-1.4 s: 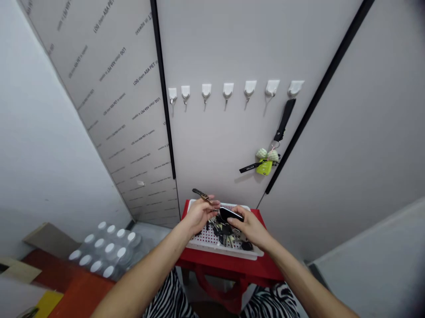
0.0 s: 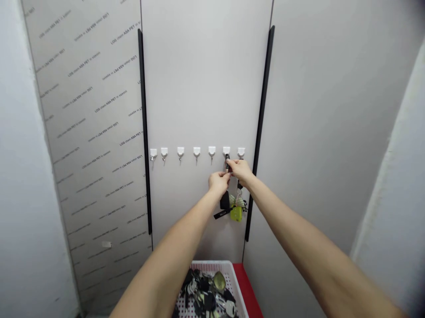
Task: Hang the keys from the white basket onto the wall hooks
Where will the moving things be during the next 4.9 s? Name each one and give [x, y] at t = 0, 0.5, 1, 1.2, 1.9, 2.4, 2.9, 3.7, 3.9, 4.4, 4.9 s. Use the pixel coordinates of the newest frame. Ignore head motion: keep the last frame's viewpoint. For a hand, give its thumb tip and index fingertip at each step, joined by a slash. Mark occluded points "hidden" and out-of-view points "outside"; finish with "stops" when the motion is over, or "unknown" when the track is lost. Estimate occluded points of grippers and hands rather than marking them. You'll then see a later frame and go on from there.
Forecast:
key bunch on long silver clip: hidden hidden hidden hidden hidden hidden [194, 283] [198, 266] [202, 256] [212, 178] [211, 177]
left hand: [230, 174]/[232, 177] [223, 195]/[223, 191] [206, 224]/[209, 220] [185, 259]/[189, 253] [184, 281]/[188, 272] [188, 291]/[192, 280] [188, 284]/[188, 286] [197, 255]/[200, 266] [203, 240]/[205, 251] [211, 167]/[213, 174] [205, 187]/[204, 184]
right hand: [227, 160]/[226, 168] [228, 165]/[228, 166] [224, 162]/[226, 159] [215, 216]/[212, 210] [202, 270]/[201, 278] [215, 279]/[218, 290] [198, 290]/[196, 293] [198, 247]/[200, 250] [203, 235]/[203, 237] [212, 163]/[213, 159] [213, 180]/[213, 174]

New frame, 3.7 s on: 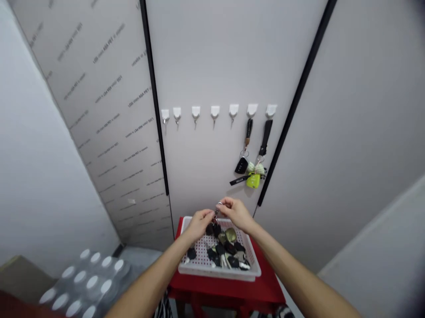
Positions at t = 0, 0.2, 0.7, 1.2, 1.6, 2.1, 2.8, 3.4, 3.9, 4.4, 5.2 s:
key bunch on long silver clip: [214, 223] [218, 215] [230, 144] stops
key bunch on silver clip: hidden hidden hidden hidden hidden [217, 249] [208, 233] [213, 228] [215, 205] [214, 142] [213, 144]
left hand: [215, 214]/[217, 223] [221, 202]/[223, 211] [233, 129]/[234, 137] [223, 152]/[222, 150] [207, 232]/[210, 228] [211, 250]/[216, 247] [205, 224]/[203, 223] [202, 228]/[203, 220] [216, 196]/[220, 200] [213, 130]/[216, 135] [212, 222]/[216, 220]
right hand: [217, 208]/[218, 210] [221, 197]/[221, 199] [235, 123]/[235, 119] [235, 143]/[235, 137] [223, 234]/[219, 227] [220, 251]/[217, 244] [214, 241]/[209, 234] [222, 221]/[220, 219] [215, 185]/[216, 184] [216, 127]/[213, 122] [226, 219]/[221, 217]

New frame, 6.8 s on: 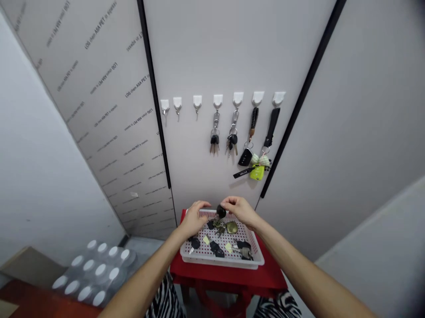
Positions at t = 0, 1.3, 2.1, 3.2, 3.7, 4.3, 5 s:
round-headed black keys on ring: [221, 212] [197, 124] stops
bunch of black and silver keys: [243, 250] [243, 250] [240, 246] [214, 219] [209, 221] [194, 201] [178, 118]
left hand: [206, 216]/[212, 207] [195, 117]/[195, 121] [219, 240]/[223, 237] [209, 218]/[212, 216] [208, 213]/[211, 215] [197, 191]/[195, 192] [173, 114]/[171, 114]
right hand: [221, 204]/[222, 208] [199, 121]/[193, 120] [239, 255]/[237, 249] [222, 209]/[223, 212] [213, 216]/[210, 215] [196, 193]/[196, 197] [178, 109]/[177, 114]

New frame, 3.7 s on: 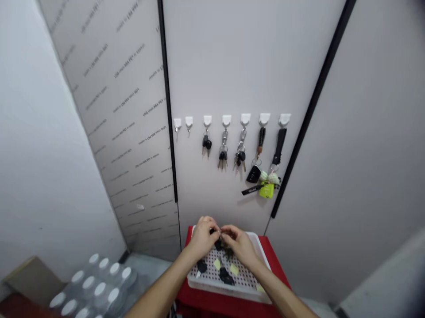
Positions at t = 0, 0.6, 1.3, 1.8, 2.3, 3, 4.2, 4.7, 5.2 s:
bunch of black and silver keys: [218, 240] [203, 218] [188, 135] [189, 140] stops
small set of black keys: [226, 276] [226, 276] [226, 276] [226, 276] [226, 276] [227, 260] [199, 199] [181, 145] [176, 139]
left hand: [217, 232]/[220, 234] [206, 207]/[204, 208] [186, 131]/[183, 132] [188, 183]/[187, 180] [208, 253]/[213, 249] [210, 256]/[210, 255] [196, 195]/[195, 196] [178, 137]/[177, 139] [174, 134]/[174, 135]
right hand: [222, 235]/[218, 233] [205, 209]/[205, 214] [190, 128]/[189, 131] [205, 185]/[201, 184] [228, 255]/[225, 253] [228, 253]/[227, 253] [200, 198]/[199, 196] [177, 155]/[178, 140] [174, 146]/[171, 137]

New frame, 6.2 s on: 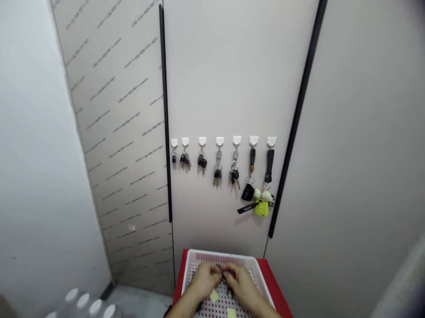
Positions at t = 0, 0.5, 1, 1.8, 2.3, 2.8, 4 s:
black strap keychain with neon green charm: [265, 190] [265, 190] [265, 190] [265, 190] [268, 182] [243, 265] [225, 298]
black car key fob with leather strap: [250, 178] [250, 178] [250, 178] [250, 178] [250, 178] [250, 178] [274, 160]
key bunch on long silver clip: [234, 170] [234, 170] [234, 170] [234, 170] [236, 168] [235, 147] hidden
left hand: [222, 275]/[224, 280] [220, 280]/[224, 282] [221, 284]/[225, 280] [247, 199]/[229, 168] [245, 176]/[235, 172] [235, 143]/[235, 149] [204, 168]/[194, 160]
right hand: [226, 272]/[217, 272] [227, 277]/[219, 279] [228, 281]/[221, 272] [255, 193]/[263, 166] [272, 161]/[268, 167] [239, 239]/[239, 246] [261, 147]/[262, 154]

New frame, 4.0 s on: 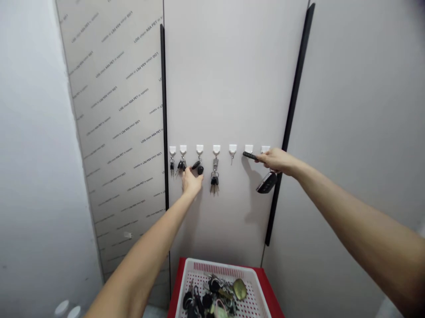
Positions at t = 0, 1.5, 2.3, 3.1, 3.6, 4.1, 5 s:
black car key fob with leather strap: [267, 169] [206, 297] hidden hidden hidden hidden hidden
bunch of black and silver keys: [182, 166] [182, 166] [182, 167] [185, 152] [174, 204] [226, 281] hidden
small set of black keys: [172, 166] [172, 166] [172, 165] [168, 145] [168, 144] hidden hidden
left hand: [201, 176]/[191, 168] [198, 274]/[202, 264] [173, 169]/[170, 167] [164, 146]/[166, 146] [166, 146]/[167, 145] unknown
right hand: [255, 157]/[256, 164] [212, 172]/[212, 175] [176, 169]/[179, 167] [180, 147]/[182, 152] [173, 197]/[173, 201] [228, 282]/[223, 284] [250, 199]/[244, 223]

